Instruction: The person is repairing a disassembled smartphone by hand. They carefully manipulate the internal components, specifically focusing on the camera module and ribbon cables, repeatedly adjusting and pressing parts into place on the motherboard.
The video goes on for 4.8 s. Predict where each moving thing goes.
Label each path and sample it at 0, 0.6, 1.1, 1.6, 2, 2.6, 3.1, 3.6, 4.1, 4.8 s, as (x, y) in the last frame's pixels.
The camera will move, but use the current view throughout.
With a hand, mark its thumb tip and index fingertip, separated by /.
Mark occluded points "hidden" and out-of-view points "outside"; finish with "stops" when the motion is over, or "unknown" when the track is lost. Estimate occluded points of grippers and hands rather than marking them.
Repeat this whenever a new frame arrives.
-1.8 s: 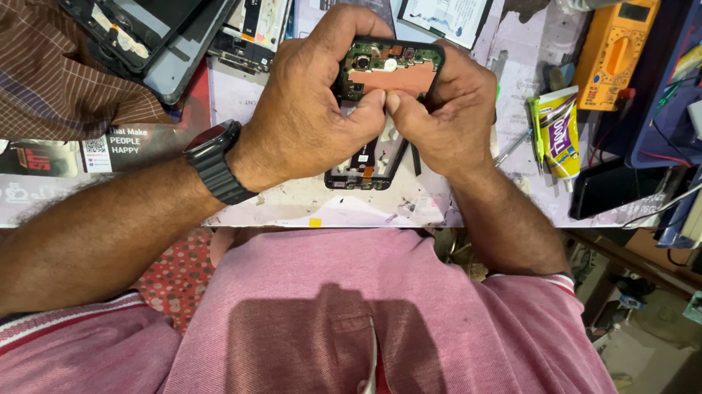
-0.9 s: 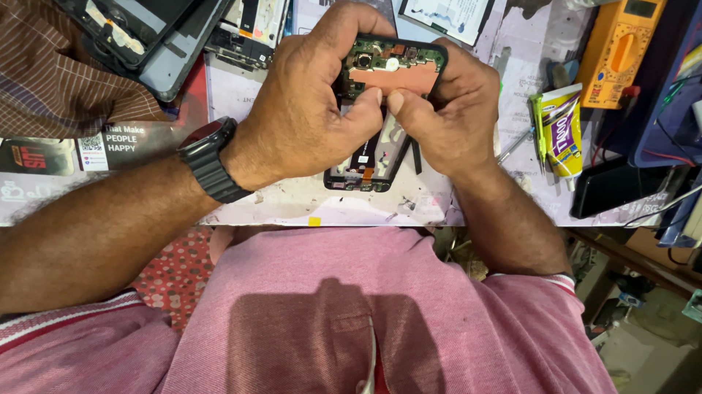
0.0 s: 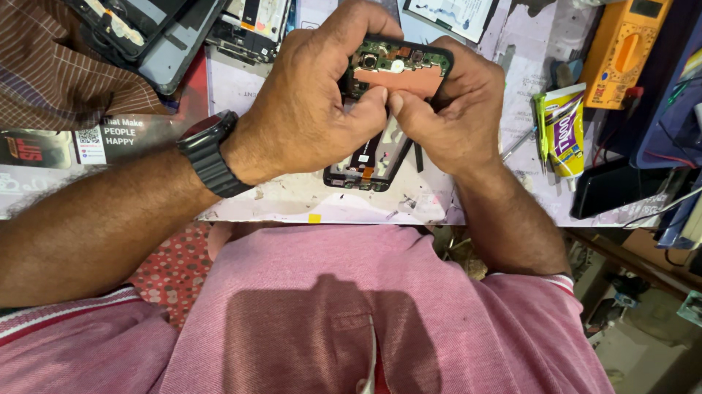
opened smartphone with exposed motherboard: (382, 115) (379, 116) (386, 112) (393, 104) (393, 106) (390, 99) (387, 94) (391, 95) (393, 94) (387, 98)
left hand: (389, 87)/(392, 44) (388, 93)/(388, 46) (376, 93)/(390, 27) (372, 93)/(397, 23) (379, 92)/(392, 41) (372, 87)/(383, 26) (368, 78)/(373, 25) (373, 81)/(375, 28) (378, 80)/(380, 25) (386, 75)/(382, 17)
right hand: (397, 95)/(404, 85) (394, 98)/(406, 78) (401, 92)/(409, 76) (408, 89)/(416, 58) (405, 87)/(417, 62) (428, 85)/(470, 33) (405, 86)/(410, 68) (408, 86)/(415, 72) (407, 84)/(483, 14) (409, 82)/(450, 10)

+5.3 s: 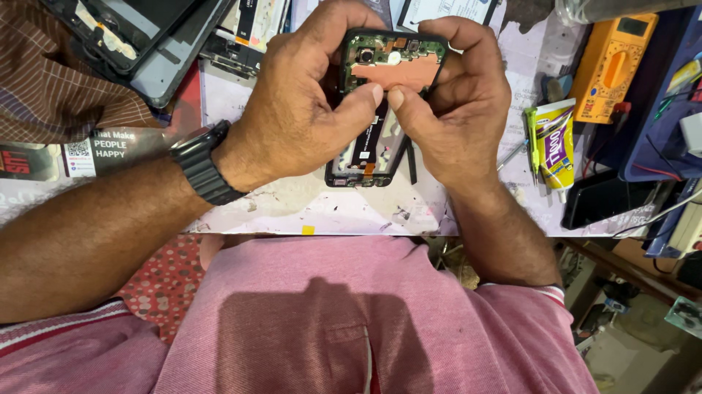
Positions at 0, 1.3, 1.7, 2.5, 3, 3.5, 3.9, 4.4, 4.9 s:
right hand: (397, 88)/(432, 33) (404, 83)/(426, 43) (403, 82)/(422, 38) (403, 84)/(422, 42) (400, 83)/(419, 44) stops

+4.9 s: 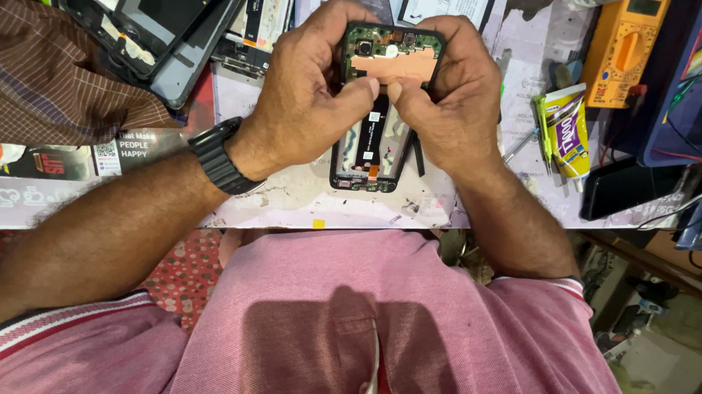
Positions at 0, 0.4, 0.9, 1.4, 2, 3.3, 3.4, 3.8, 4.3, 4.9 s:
right hand: (398, 80)/(412, 44) (397, 83)/(409, 49) (398, 84)/(412, 49) (398, 88)/(410, 53) (397, 85)/(410, 56) (390, 90)/(402, 63) stops

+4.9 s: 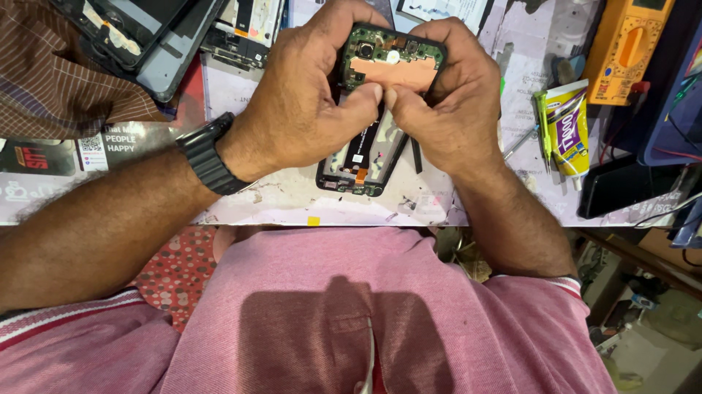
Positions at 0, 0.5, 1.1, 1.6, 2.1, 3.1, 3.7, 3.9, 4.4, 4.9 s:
opened smartphone with exposed motherboard: (374, 109) (376, 108) (378, 106) (378, 105) (380, 105) (383, 104) (390, 95) (392, 92) (392, 94) (385, 99)
left hand: (367, 83)/(376, 37) (369, 92)/(381, 28) (365, 90)/(381, 33) (365, 91)/(383, 23) (365, 91)/(385, 23) (369, 90)/(384, 31) (375, 84)/(380, 17) (377, 80)/(378, 22) (379, 77)/(381, 27) (380, 81)/(374, 42)
right hand: (393, 85)/(407, 54) (397, 85)/(410, 54) (394, 98)/(412, 49) (402, 100)/(415, 51) (399, 94)/(414, 56) (393, 98)/(414, 46) (384, 101)/(409, 45) (381, 100)/(406, 50) (384, 98)/(400, 57) (387, 96)/(397, 60)

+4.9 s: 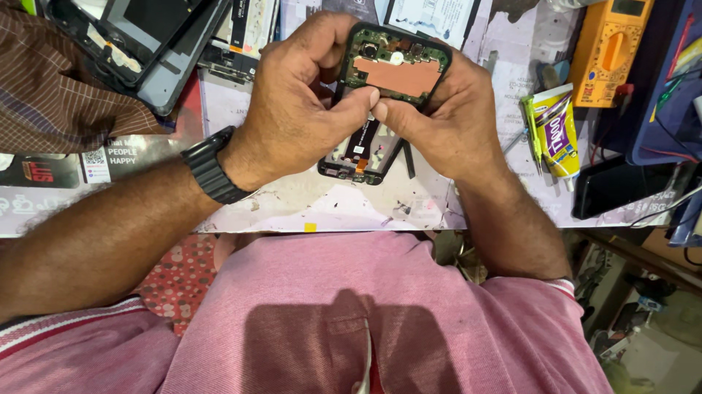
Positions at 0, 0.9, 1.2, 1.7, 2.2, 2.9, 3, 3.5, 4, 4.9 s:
opened smartphone with exposed motherboard: (378, 106) (376, 109) (376, 111) (378, 112) (374, 116) (381, 112) (386, 109) (405, 114) (399, 116) (403, 110)
left hand: (372, 90)/(366, 53) (374, 91)/(363, 55) (375, 91)/(359, 61) (375, 92)/(362, 61) (372, 99)/(360, 66) (380, 95)/(375, 44) (385, 90)/(379, 38) (399, 93)/(402, 52) (397, 92)/(396, 54) (390, 96)/(399, 45)
right hand: (380, 104)/(389, 69) (388, 102)/(386, 81) (391, 105)/(388, 83) (393, 99)/(385, 84) (391, 102)/(380, 85) (402, 100)/(391, 72) (407, 100)/(397, 68) (424, 102)/(416, 76) (420, 99)/(401, 79) (422, 92)/(418, 75)

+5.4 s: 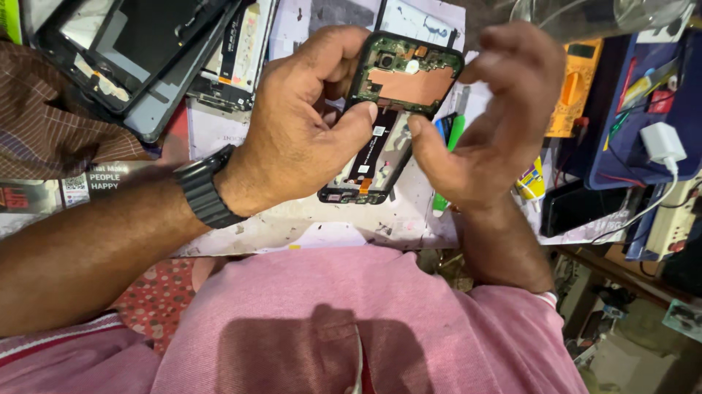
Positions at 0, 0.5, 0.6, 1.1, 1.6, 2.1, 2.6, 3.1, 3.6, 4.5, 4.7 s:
right hand: (408, 117)/(464, 62) (404, 115)/(408, 106) (402, 115)/(408, 108) (399, 116)/(405, 108) (406, 111)/(466, 79) (406, 103)/(476, 35) (396, 106)/(456, 42) (397, 101)/(448, 40) (393, 104)/(443, 39) (386, 103)/(444, 37) (386, 104)/(445, 40)

